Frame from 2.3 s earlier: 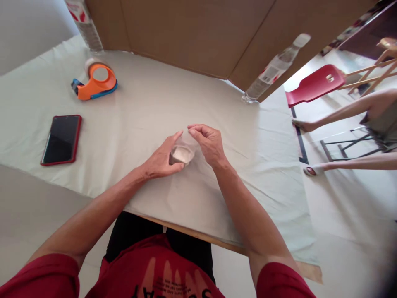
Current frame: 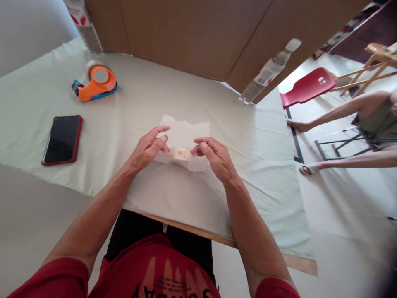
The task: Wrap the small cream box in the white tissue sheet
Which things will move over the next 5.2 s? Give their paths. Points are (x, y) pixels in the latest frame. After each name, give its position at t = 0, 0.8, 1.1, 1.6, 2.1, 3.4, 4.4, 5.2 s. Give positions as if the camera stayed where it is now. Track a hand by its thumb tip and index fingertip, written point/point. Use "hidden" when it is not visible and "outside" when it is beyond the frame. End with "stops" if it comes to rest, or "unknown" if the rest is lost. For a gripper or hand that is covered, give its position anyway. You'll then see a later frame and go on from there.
small cream box with red logo: (181, 155) (205, 150) (230, 155) (231, 155) (227, 155) (181, 154) (183, 152) (185, 164)
white tissue sheet: (184, 145) (180, 153) (180, 153) (180, 153) (180, 153) (180, 153) (185, 140) (189, 151)
left hand: (166, 135)/(170, 130) (179, 175)/(183, 145) (180, 173)/(183, 145) (179, 172)/(179, 143) (165, 158)/(174, 140) (163, 155)/(174, 137) (179, 148)/(172, 150) (183, 159)/(177, 160)
right hand: (201, 142)/(193, 143) (202, 157)/(205, 143) (230, 159)/(238, 146) (186, 165)/(185, 155) (225, 159)/(231, 147) (190, 163)/(190, 148) (189, 147)/(190, 150) (198, 161)/(193, 160)

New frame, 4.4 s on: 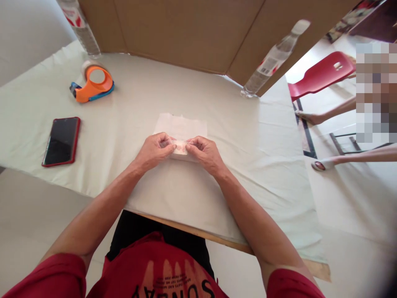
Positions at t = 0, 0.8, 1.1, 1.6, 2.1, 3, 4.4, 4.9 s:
small cream box with red logo: (180, 150) (182, 163) (177, 164) hidden hidden hidden (186, 165) (187, 164)
white tissue sheet: (181, 138) (186, 149) (186, 148) (183, 148) (184, 147) (191, 148) stops
left hand: (175, 146)/(169, 148) (179, 157)/(173, 158) (177, 157)/(172, 156) (158, 153)/(157, 151) (162, 156)/(150, 152) (175, 154)/(168, 153) (181, 165)/(184, 160) (182, 165)/(185, 161)
right hand: (186, 145)/(188, 148) (194, 159)/(190, 158) (180, 167)/(175, 164) (174, 167)/(173, 161) (174, 166)/(173, 161) (174, 167)/(173, 158) (195, 160)/(208, 144) (197, 155)/(211, 138)

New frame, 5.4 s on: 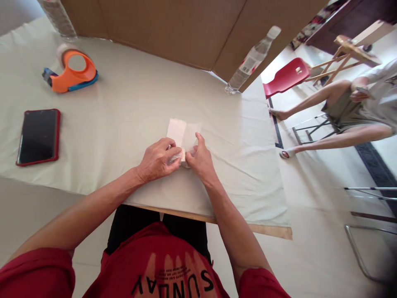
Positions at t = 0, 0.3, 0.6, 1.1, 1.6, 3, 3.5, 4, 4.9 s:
right hand: (187, 153)/(195, 133) (189, 147)/(200, 129) (184, 147)/(196, 130) (179, 162)/(179, 135) (194, 139)/(193, 126) (187, 133)/(190, 126) (188, 126)/(192, 120) (185, 128)/(175, 125) (184, 128)/(187, 123)

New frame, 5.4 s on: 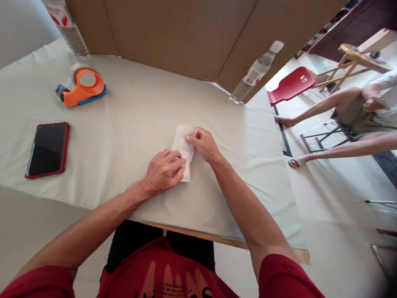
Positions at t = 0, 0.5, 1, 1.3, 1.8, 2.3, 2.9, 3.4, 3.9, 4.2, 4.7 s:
small cream box with red logo: (184, 172) (183, 173) (178, 174) (179, 173) (177, 167) (178, 164) (177, 166) stops
white tissue sheet: (183, 152) (180, 160) (179, 172) (180, 171) (178, 161) (178, 158) (177, 161) (177, 160) (177, 163) stops
left hand: (180, 166)/(185, 164) (180, 164)/(174, 143) (178, 172)/(180, 166) (180, 174)/(182, 165) (178, 158)/(177, 158) (178, 164)/(172, 139) (181, 164)/(171, 140) (181, 165)/(172, 140) (178, 163)/(173, 142) stops
right hand: (185, 137)/(191, 138) (185, 158)/(185, 158) (185, 176)/(181, 177) (187, 176)/(184, 177) (176, 168)/(179, 149) (189, 159)/(190, 150) (181, 163)/(182, 149) (179, 163)/(181, 145) (181, 161)/(181, 148) (178, 164)/(181, 148) (179, 164)/(179, 149)

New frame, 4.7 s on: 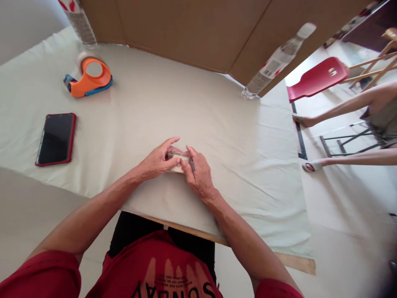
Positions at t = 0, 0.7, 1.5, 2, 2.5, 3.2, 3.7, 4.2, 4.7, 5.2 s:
left hand: (182, 160)/(180, 139) (183, 161)/(183, 140) (176, 157)/(181, 142) (177, 157)/(181, 143) (176, 157)/(181, 149) (172, 158)/(177, 158) (174, 158)/(179, 153) (171, 160)/(179, 142) (174, 168)/(182, 142) (178, 167)/(181, 139)
right hand: (183, 161)/(184, 145) (184, 152)/(183, 159) (180, 166)/(175, 159) (180, 165)/(176, 159) (180, 166)/(176, 159) (179, 167)/(178, 155) (182, 170)/(188, 151) (175, 175)/(187, 142) (177, 170)/(186, 143) (186, 163)/(187, 149)

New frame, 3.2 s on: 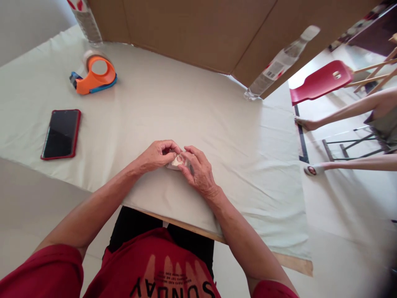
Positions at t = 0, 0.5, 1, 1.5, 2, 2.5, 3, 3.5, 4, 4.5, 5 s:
small cream box with red logo: (177, 161) (180, 161) (181, 161) (181, 159) (184, 156) (186, 155) (182, 169) (179, 167) (180, 161) (179, 160) (182, 153)
white tissue sheet: (177, 161) (180, 161) (181, 161) (181, 159) (184, 156) (184, 155) (187, 152) (183, 149) (188, 147) (186, 147) (185, 139)
left hand: (174, 156)/(178, 156) (175, 156)/(180, 151) (173, 158)/(180, 141) (175, 166)/(184, 140) (179, 165)/(183, 138) (179, 162)/(187, 138) (183, 155)/(182, 127) (178, 149)/(182, 137) (175, 142)/(168, 142) (172, 145)/(169, 149) (163, 134)/(160, 137)
right hand: (180, 165)/(180, 153) (183, 167)/(190, 149) (176, 173)/(188, 141) (178, 168)/(187, 142) (187, 161)/(188, 147) (189, 146)/(185, 149) (197, 115)/(196, 121) (182, 150)/(193, 136) (199, 141)/(194, 144) (197, 141)/(189, 143) (206, 139)/(207, 137)

